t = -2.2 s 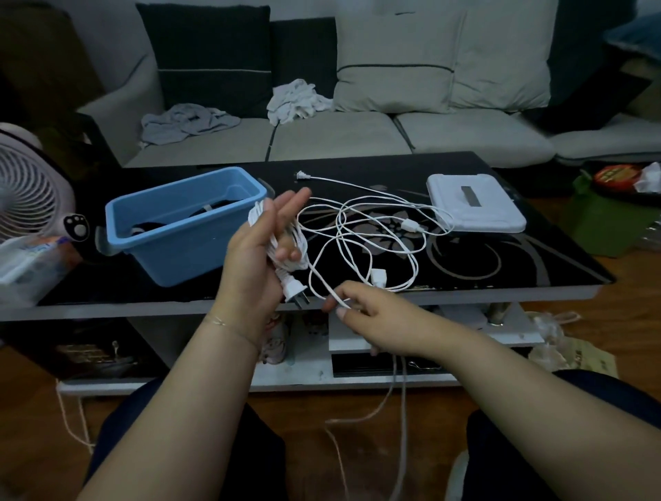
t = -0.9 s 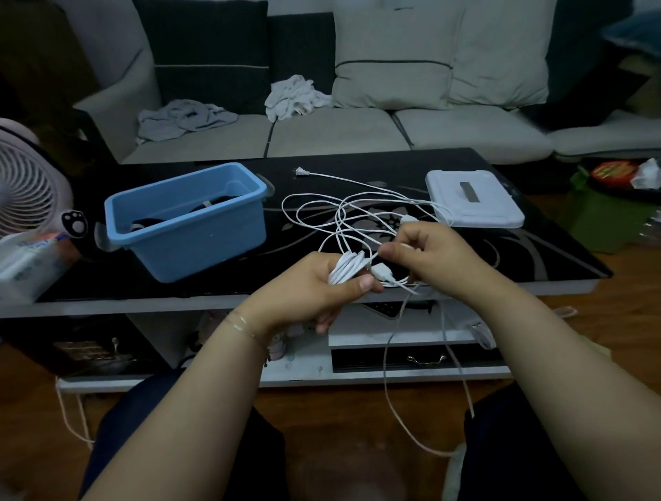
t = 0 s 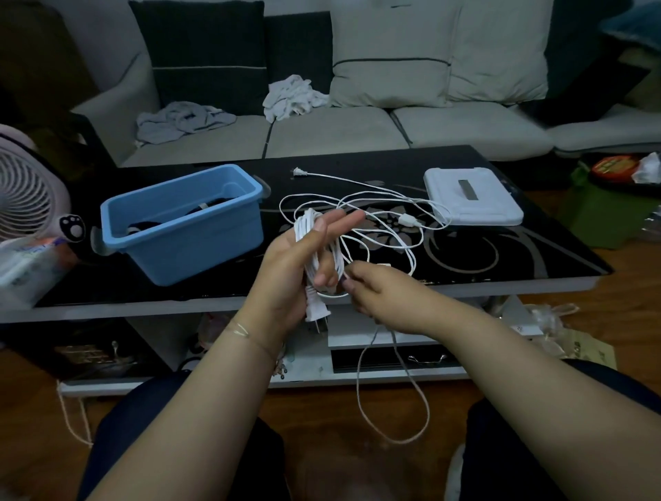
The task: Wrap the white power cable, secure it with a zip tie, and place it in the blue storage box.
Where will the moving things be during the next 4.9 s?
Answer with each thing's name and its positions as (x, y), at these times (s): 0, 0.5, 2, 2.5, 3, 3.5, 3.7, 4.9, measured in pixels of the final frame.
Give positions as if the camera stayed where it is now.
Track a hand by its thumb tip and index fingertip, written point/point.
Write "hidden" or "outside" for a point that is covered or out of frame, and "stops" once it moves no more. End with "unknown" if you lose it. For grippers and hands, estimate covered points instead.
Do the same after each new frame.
coiled white power cable: (315, 250) (321, 234) (334, 254) (312, 244) (323, 234) (352, 270) (352, 270) (303, 244)
left hand: (323, 220)/(346, 217) (345, 233)/(348, 214) (348, 233)/(378, 231) (331, 241)/(333, 211) (356, 248)/(343, 223) (386, 301)/(366, 290) (375, 283)/(366, 290) (324, 236)/(328, 213)
right hand: (341, 279)/(345, 293) (337, 298)/(336, 304) (353, 257)/(343, 266) (340, 299)/(321, 279) (343, 308)/(328, 299) (357, 278)/(375, 268) (361, 263)/(372, 256) (332, 297)/(326, 302)

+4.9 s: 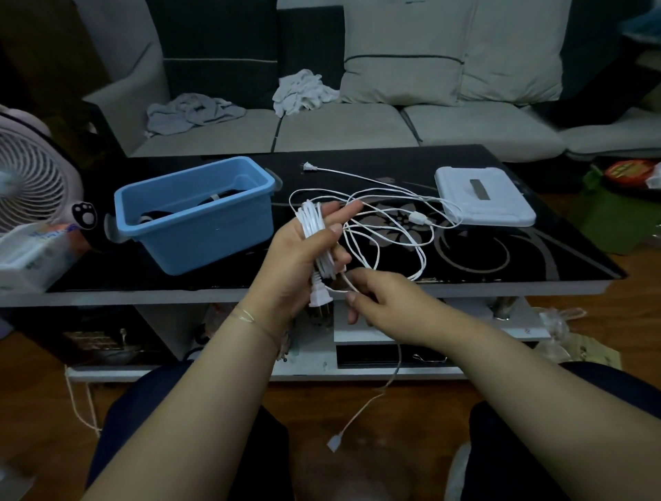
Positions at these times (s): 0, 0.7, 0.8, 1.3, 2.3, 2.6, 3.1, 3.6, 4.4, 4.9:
coiled white power cable: (317, 238) (339, 232) (348, 239) (363, 272) (356, 260) (332, 245) (325, 233) (362, 252) (366, 261) (329, 242)
left hand: (339, 230)/(342, 207) (366, 243)/(362, 248) (378, 243)/(361, 266) (394, 305)/(385, 297) (374, 247)/(400, 254) (350, 229)/(362, 210) (342, 234)/(338, 207) (396, 248)/(382, 282) (389, 260)/(406, 262) (345, 226)/(354, 212)
right hand: (344, 291)/(338, 295) (350, 291)/(359, 303) (353, 292)/(361, 300) (356, 287)/(382, 295) (377, 229)/(373, 255) (352, 274)/(352, 288) (343, 292)/(351, 300) (365, 285)/(377, 290) (390, 234)/(399, 249) (349, 276)/(347, 274)

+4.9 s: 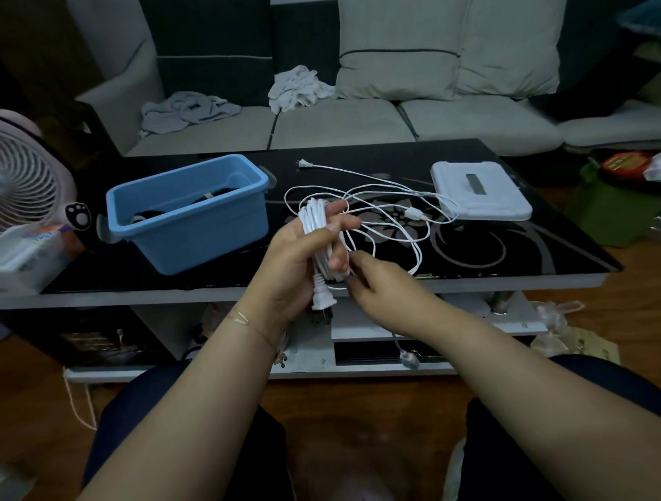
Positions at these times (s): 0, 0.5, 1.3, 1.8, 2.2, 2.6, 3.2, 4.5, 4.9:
coiled white power cable: (322, 240) (316, 225) (348, 258) (343, 257) (323, 244) (332, 259) (305, 249) (315, 248) (310, 246)
left hand: (337, 223)/(347, 208) (338, 224)/(338, 208) (357, 230)/(354, 283) (378, 255)/(356, 276) (345, 223)/(338, 259) (342, 212)/(352, 246) (295, 204)/(293, 228) (305, 204)/(313, 228) (315, 205)/(321, 209)
right hand: (342, 273)/(341, 271) (341, 289)/(353, 300) (354, 267)/(376, 270) (357, 240)/(373, 249) (358, 241)/(353, 246) (363, 234)/(357, 248) (424, 195)/(424, 214) (352, 260)/(367, 278) (336, 294)/(327, 274)

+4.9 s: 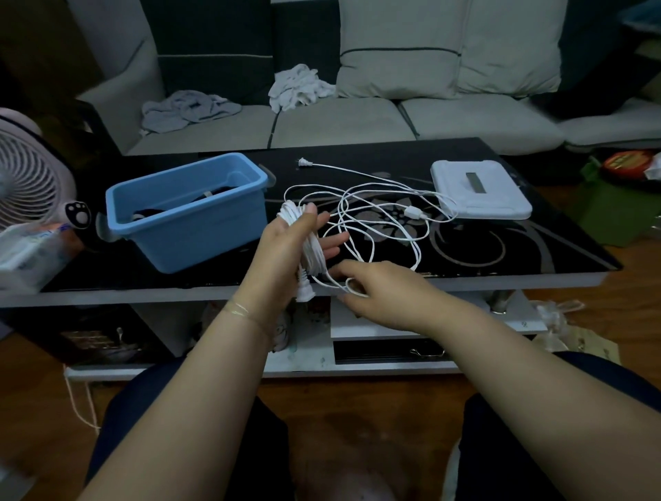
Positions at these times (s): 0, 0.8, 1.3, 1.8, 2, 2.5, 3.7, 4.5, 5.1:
coiled white power cable: (308, 244) (347, 281) (319, 247) (331, 242) (333, 251) (340, 279) (384, 257) (393, 226) (382, 210)
left hand: (313, 204)/(319, 207) (360, 222)/(360, 287) (347, 226)/(331, 259) (341, 207)/(337, 249) (350, 220)/(354, 250) (350, 222)/(353, 259) (381, 173)/(393, 235) (393, 184)/(394, 217) (382, 181)/(375, 207)
right hand: (334, 292)/(326, 272) (349, 258)/(357, 255) (374, 226)/(378, 239) (345, 247)/(352, 267) (349, 238)/(352, 259) (351, 237)/(355, 239) (392, 175)/(380, 216) (399, 171)/(398, 198) (456, 222)/(478, 213)

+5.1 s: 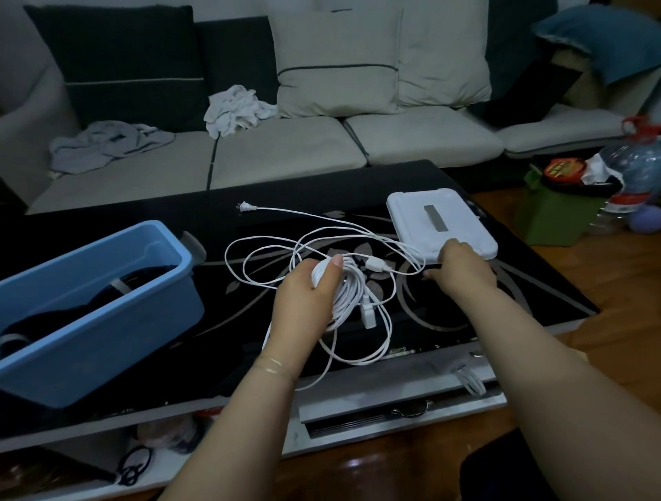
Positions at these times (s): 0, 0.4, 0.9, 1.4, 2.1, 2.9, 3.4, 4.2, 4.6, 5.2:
coiled white power cable: (341, 289) (336, 287) (333, 287) (329, 288) (327, 309) (350, 306) (358, 317) (342, 320) (342, 322) (347, 312)
black cable tie strap: hidden (431, 236) (448, 209) (411, 212) (380, 248) (341, 294) (354, 290) (340, 288) stops
left hand: (336, 254)/(332, 283) (331, 254)/(324, 284) (326, 254)/(321, 283) (318, 256)/(315, 286) (311, 267)/(317, 290) (334, 261)/(336, 284) (348, 267)/(362, 295) (336, 269)/(346, 287) (334, 270)/(346, 292) (339, 265)/(343, 299)
right hand: (424, 272)/(446, 259) (428, 235)/(441, 242) (451, 212)/(449, 211) (415, 218)/(407, 218) (323, 267)/(325, 267) (410, 233)/(417, 235) (350, 311)/(348, 303) (331, 302)/(328, 282) (340, 308)/(330, 300) (349, 259)/(323, 288)

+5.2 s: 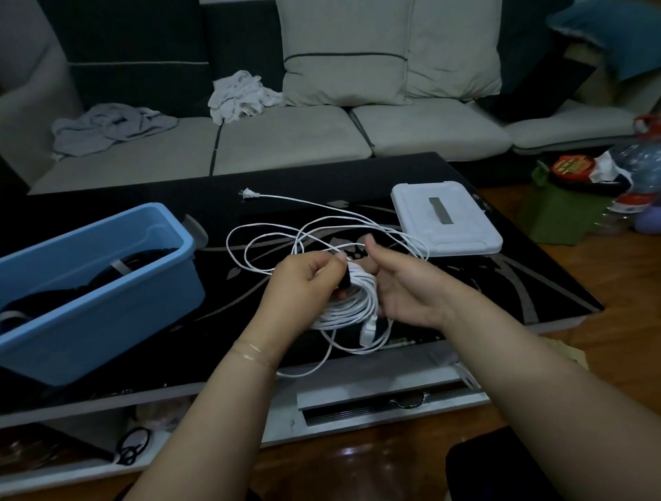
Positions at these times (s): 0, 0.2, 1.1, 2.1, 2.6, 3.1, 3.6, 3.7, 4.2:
coiled white power cable: (349, 300) (368, 309) (376, 314) (347, 315) (335, 307) (333, 305) (334, 300) (333, 299) (326, 298)
black cable tie strap: (345, 279) hidden hidden (342, 273) (325, 272) (321, 268) (320, 255) (319, 254) (311, 261)
left hand: (343, 252)/(346, 286) (367, 276)/(359, 298) (371, 281)/(375, 282) (342, 266)/(339, 285) (320, 256)/(327, 272) (319, 256)/(335, 252) (316, 245)/(336, 249) (313, 244)/(337, 250) (291, 237)/(333, 250)
right hand: (353, 247)/(325, 276) (343, 283)/(331, 285) (351, 275)/(352, 247) (335, 253)/(338, 218) (327, 279)/(319, 255) (322, 272)/(322, 261) (323, 261)/(333, 255) (323, 261)/(335, 255) (319, 257)/(334, 254)

